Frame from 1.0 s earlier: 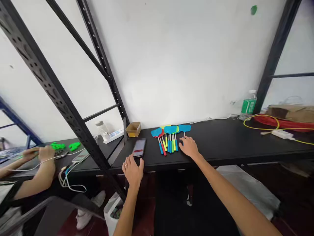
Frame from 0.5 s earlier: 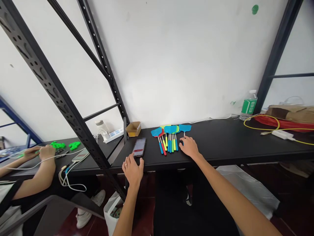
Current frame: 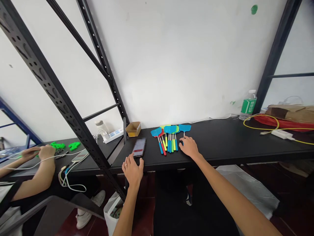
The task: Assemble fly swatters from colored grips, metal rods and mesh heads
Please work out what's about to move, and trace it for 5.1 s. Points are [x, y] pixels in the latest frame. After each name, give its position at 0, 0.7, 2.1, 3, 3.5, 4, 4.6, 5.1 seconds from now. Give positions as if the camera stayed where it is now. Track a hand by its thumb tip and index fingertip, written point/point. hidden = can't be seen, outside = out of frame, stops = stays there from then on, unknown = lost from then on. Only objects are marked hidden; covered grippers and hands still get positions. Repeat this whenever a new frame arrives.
blue mesh swatter head: [185, 128] [185, 128] [182, 128] [181, 126] [183, 117] [189, 114] [204, 117] [212, 131]
metal rod: [184, 134] [184, 134] [184, 135] [185, 134] [187, 129] [190, 128] [196, 128] [194, 138]
blue grip: hidden hidden [186, 140] [188, 139] [190, 137] [191, 144] [190, 137] [183, 143]
left hand: [140, 159]/[134, 154] [139, 159]/[133, 154] [139, 159]/[133, 154] [139, 159]/[133, 154] [139, 159]/[133, 154] [149, 152]/[145, 146] [190, 139]/[190, 136] [186, 142]/[184, 143]
right hand: [181, 142]/[180, 140] [181, 143]/[180, 140] [185, 140]/[187, 142] [187, 139]/[189, 137] [189, 135]/[189, 136] [191, 133]/[188, 137] [192, 131]/[190, 137] [188, 135]/[190, 145]

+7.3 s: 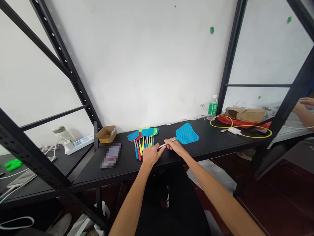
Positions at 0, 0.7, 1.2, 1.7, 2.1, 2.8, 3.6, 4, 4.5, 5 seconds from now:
blue mesh swatter head: [186, 134] [187, 127] [178, 122] [174, 121] [170, 119] [138, 134] [172, 132] [192, 134] [195, 134] [195, 134]
metal rod: [167, 143] [169, 139] [177, 145] [178, 146] [187, 157] [172, 148] [163, 143] [163, 143] [173, 143] [174, 143]
blue grip: [157, 149] [158, 146] [156, 145] [159, 149] [158, 149] [158, 150] hidden hidden [157, 144] [162, 143]
left hand: [164, 147]/[158, 150] [160, 146]/[159, 144] [160, 142]/[159, 135] [161, 139]/[160, 138] [168, 134]/[177, 135] [147, 139]/[150, 144] [167, 147]/[164, 149] [167, 151]/[163, 152] [162, 152]/[162, 149] [165, 149]/[169, 148]
right hand: [165, 140]/[168, 148] [173, 132]/[171, 135] [174, 134]/[173, 136] [173, 133]/[172, 137] [171, 135]/[173, 142] [165, 136]/[165, 136] [179, 133]/[180, 129] [197, 136]/[197, 133] [172, 145]/[170, 142] [173, 144]/[172, 141]

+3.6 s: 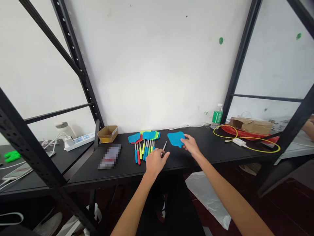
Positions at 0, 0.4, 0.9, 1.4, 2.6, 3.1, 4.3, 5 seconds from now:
blue mesh swatter head: [176, 138] [195, 142] [199, 144] stops
metal rod: [165, 146] [165, 146] [175, 149] [176, 149] [176, 150] hidden [176, 149] [176, 149]
blue mesh swatter head: [151, 135] [151, 135] [151, 135] [151, 135] [154, 134] [179, 132] [201, 119] [162, 141]
metal rod: [154, 143] [154, 143] [154, 143] [154, 143] [157, 142] [175, 139] [202, 146] [197, 183]
blue grip: [154, 149] [154, 149] [154, 149] [154, 149] [157, 150] [170, 146] [156, 151] [158, 151]
left hand: [168, 152]/[165, 155] [168, 157]/[164, 158] [163, 157]/[163, 154] [166, 155]/[170, 154] [157, 152]/[156, 145] [168, 151]/[170, 144] [158, 156]/[156, 165] [173, 150]/[181, 152]
right hand: [181, 140]/[183, 135] [200, 144]/[200, 141] [173, 151]/[171, 148] [174, 150]/[173, 146] [175, 148]/[174, 145] [175, 135]/[172, 138] [200, 131]/[200, 131] [171, 155]/[174, 164]

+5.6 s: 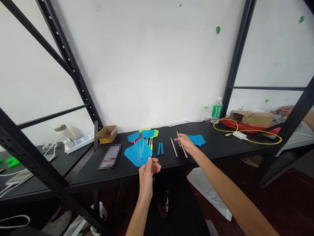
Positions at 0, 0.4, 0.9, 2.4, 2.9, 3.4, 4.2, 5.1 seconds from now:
blue mesh swatter head: [138, 153] [141, 155] [173, 141] [197, 140] stops
metal rod: [182, 145] [176, 147] [162, 148] stops
yellow mesh swatter head: [155, 132] [155, 132] [155, 132] [176, 125] [183, 127] [195, 119] [158, 139] [123, 134]
metal rod: [152, 141] [152, 141] [152, 141] [173, 136] [179, 142] [183, 142] [183, 179] [176, 164]
yellow grip: [152, 148] [152, 148] [152, 148] [171, 149] [175, 156] [171, 166] [155, 150] [155, 150]
left hand: [151, 157]/[158, 161] [154, 158]/[162, 163] [172, 154]/[176, 162] [170, 156]/[168, 159] [176, 160]/[174, 176] [166, 165]/[169, 182] [166, 147]/[177, 148] [136, 142]/[139, 142]
right hand: [177, 138]/[175, 136] [176, 144]/[173, 138] [179, 142]/[182, 146] [172, 133]/[171, 134] [178, 131]/[181, 141] [187, 123]/[189, 133] [169, 150]/[173, 158] [163, 145]/[166, 151]

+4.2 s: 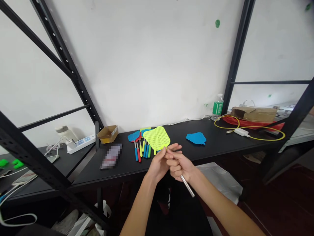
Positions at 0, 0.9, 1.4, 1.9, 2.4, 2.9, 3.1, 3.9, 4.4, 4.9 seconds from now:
yellow mesh swatter head: [157, 138] [120, 135] [132, 140] [174, 138] [197, 136] [199, 138] stops
metal rod: [183, 178] [177, 162] [164, 146] stops
green mesh swatter head: hidden hidden hidden hidden [155, 132] [150, 132] [148, 132] [180, 124] [183, 121] [152, 137]
metal rod: [150, 142] [150, 142] [150, 142] [150, 142] [150, 142] [145, 139] [143, 140] [175, 141] [184, 149] [176, 173]
green grip: [150, 151] [150, 151] [150, 151] [150, 151] [150, 151] [143, 146] [140, 146] [172, 156] [147, 149] [152, 149]
left hand: [166, 146]/[177, 147] [135, 142]/[138, 141] [145, 147]/[149, 148] [163, 152]/[164, 155] [152, 152]/[148, 153] [143, 151]/[141, 156] [139, 150]/[137, 155] [173, 162]/[173, 174] [150, 152]/[147, 161] [158, 147]/[165, 154]
right hand: [168, 149]/[173, 157] [163, 144]/[166, 150] [166, 140]/[165, 138] unknown

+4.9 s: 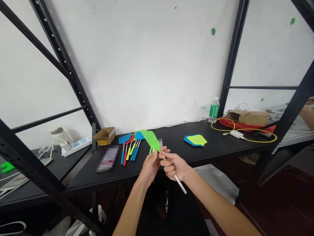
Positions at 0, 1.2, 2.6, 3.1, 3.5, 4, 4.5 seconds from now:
green mesh swatter head: [151, 140] [151, 146] [194, 138] stops
metal rod: [175, 176] [163, 148] stops
blue mesh swatter head: [142, 136] [142, 136] [169, 127] [186, 122] [175, 128] [150, 139] [134, 140]
metal rod: [139, 144] [139, 144] [165, 142] [177, 144] [176, 157] [172, 177] [168, 168]
blue grip: [135, 154] [135, 154] [162, 153] [165, 169] [149, 150] hidden hidden
left hand: [156, 150]/[163, 157] [159, 154]/[161, 157] [162, 157]/[158, 157] [162, 166]/[165, 178] [147, 149]/[145, 148] [158, 148]/[165, 152] [145, 144]/[148, 146]
right hand: [162, 152]/[166, 158] [166, 145]/[164, 141] [165, 132]/[164, 135] [179, 124]/[180, 130] [173, 140]/[174, 140] [158, 153]/[159, 157] [155, 155]/[157, 162]

